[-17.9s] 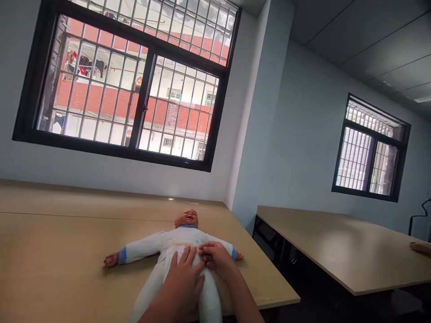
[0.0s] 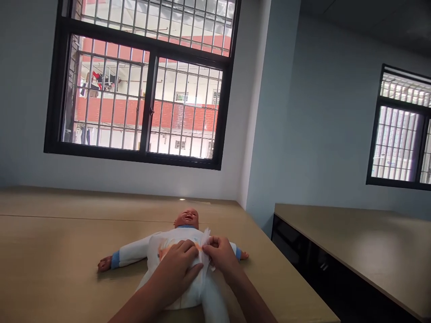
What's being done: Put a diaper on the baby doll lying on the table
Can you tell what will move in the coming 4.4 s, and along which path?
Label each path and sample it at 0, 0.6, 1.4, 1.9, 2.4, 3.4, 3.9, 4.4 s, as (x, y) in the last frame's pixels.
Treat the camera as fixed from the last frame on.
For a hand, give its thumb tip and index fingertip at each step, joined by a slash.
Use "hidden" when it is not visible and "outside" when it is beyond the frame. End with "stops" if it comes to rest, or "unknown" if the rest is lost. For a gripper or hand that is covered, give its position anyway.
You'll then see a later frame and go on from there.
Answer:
white diaper with orange print: (178, 272) (178, 272) (176, 271) (178, 263) (178, 260) (176, 263) (176, 262) (180, 259)
left hand: (201, 263)/(200, 261) (197, 252)/(194, 263) (197, 250)/(194, 255) (207, 250)/(206, 265) (209, 268)/(207, 273) (210, 268)/(211, 268) (202, 267)/(205, 260) (206, 261)/(207, 255)
right hand: (202, 248)/(206, 249) (217, 266)/(214, 263) (210, 265)/(211, 262) (217, 254)/(219, 249) (215, 265)/(218, 255) (208, 256)/(209, 250) (199, 246)/(201, 247) (200, 247)/(198, 244)

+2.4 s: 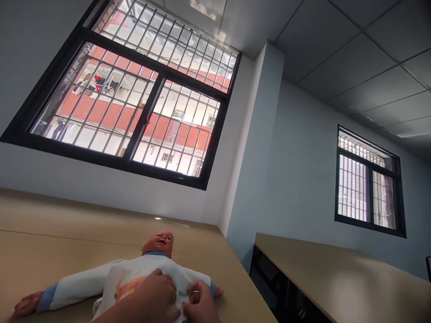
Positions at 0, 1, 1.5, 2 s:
left hand: (177, 311)/(173, 319) (178, 312)/(180, 311) (168, 309)/(173, 300) (174, 302)/(177, 292)
right hand: (184, 307)/(189, 293) (179, 293)/(180, 285) (169, 279)/(171, 281) (171, 280)/(168, 277)

